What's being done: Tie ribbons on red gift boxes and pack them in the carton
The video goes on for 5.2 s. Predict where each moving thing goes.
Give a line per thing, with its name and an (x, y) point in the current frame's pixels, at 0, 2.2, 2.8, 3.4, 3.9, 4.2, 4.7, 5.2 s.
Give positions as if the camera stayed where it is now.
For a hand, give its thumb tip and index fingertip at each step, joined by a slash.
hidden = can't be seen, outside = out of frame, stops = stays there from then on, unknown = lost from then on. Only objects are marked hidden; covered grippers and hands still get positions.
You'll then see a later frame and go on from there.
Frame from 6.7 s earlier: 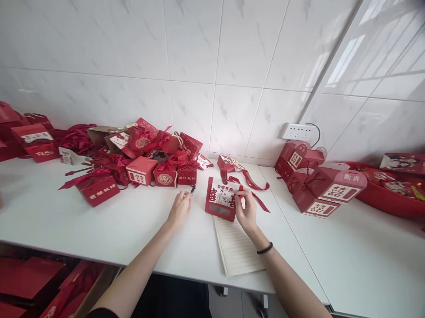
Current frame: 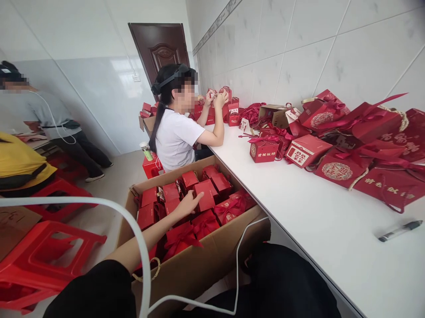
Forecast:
clear pen with black grip: (400, 231) hidden hidden outside outside outside hidden outside
left hand: (195, 191)/(195, 190) (333, 217)/(330, 212) outside outside outside outside outside (424, 204)/outside

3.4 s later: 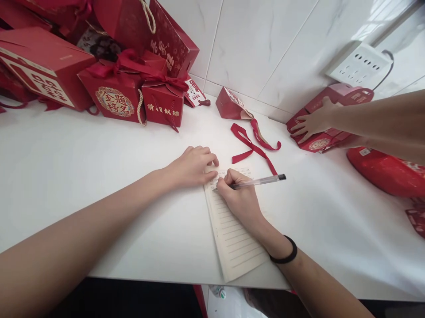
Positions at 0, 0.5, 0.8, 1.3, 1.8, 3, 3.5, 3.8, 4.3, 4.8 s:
bride-and-groom gift box with gold handle: (230, 104) (230, 104) (230, 104) (230, 104) (230, 104) (230, 104) (230, 104) (225, 104) (249, 84) (228, 174)
clear pen with black grip: (254, 183) (254, 182) (253, 182) (276, 177) (251, 201) (156, 158) stops
loose red ribbons: (253, 144) (253, 144) (253, 144) (253, 144) (253, 144) (260, 145) (272, 131) (290, 141) stops
left hand: (215, 172)/(216, 168) (215, 172)/(216, 168) (215, 172)/(216, 168) (214, 171)/(216, 169) (180, 129)/(186, 120) (167, 126)/(173, 115) (169, 127)/(175, 118) (169, 129)/(175, 119) (168, 122)/(172, 113) (215, 140)/(211, 141)
right hand: (221, 181)/(236, 190) (222, 182)/(236, 190) (224, 183)/(236, 190) (237, 166)/(246, 180) (238, 167)/(230, 163) (242, 146)/(250, 136) (264, 122)/(266, 125) (235, 103)/(231, 110) (255, 104)/(250, 103) (255, 157)/(253, 162)

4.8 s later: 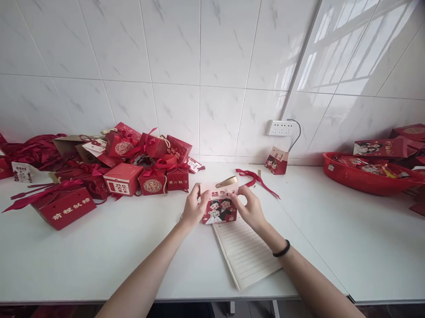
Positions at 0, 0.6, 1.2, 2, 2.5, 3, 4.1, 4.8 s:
bride-and-groom gift box with gold handle: (220, 206) (234, 208) (233, 211) (234, 211) (232, 212) (232, 201) (231, 195) (196, 179)
left hand: (210, 191)/(209, 192) (235, 185)/(233, 185) (227, 194)/(235, 181) (230, 194)/(233, 183) (230, 193)/(226, 185) (227, 207)/(227, 198) (215, 182)/(223, 183) (182, 180)/(193, 180)
right hand: (232, 194)/(235, 197) (241, 183)/(242, 181) (234, 196)/(236, 193) (236, 193)/(236, 196) (236, 192)/(235, 193) (253, 180)/(246, 179) (250, 179)/(244, 189) (218, 209)/(207, 211)

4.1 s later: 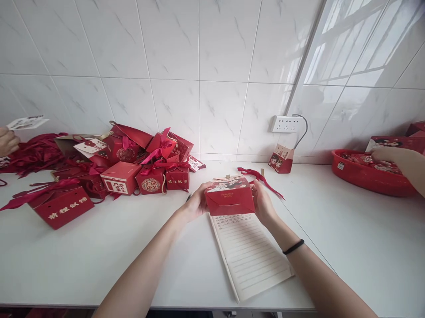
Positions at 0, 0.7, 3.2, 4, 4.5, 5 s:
bride-and-groom gift box with gold handle: (230, 196) (196, 178) outside outside outside hidden
clear pen with black grip: hidden hidden hidden hidden (195, 223) (195, 211)
left hand: (214, 181)/(223, 182) (179, 179)/(191, 180) outside unknown
right hand: (252, 179)/(245, 189) (217, 210)/(206, 211) unknown

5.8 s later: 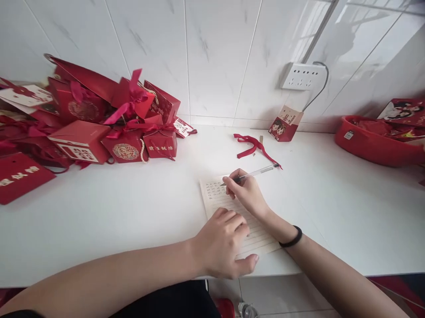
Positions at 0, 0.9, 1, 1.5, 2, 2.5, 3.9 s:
clear pen with black grip: (251, 175) (249, 182) (249, 182) (250, 181) (251, 180) (250, 181) (227, 194)
left hand: (256, 262)/(248, 239) (253, 271)/(252, 239) (252, 271)/(252, 239) (254, 271)/(252, 238) (256, 272)/(252, 239) (256, 273)/(252, 239) (190, 170)/(196, 164)
right hand: (223, 176)/(230, 184) (222, 188)/(232, 193) (222, 188)/(232, 193) (223, 189)/(233, 193) (223, 186)/(232, 193) (223, 187)/(233, 192) (240, 168)/(235, 168)

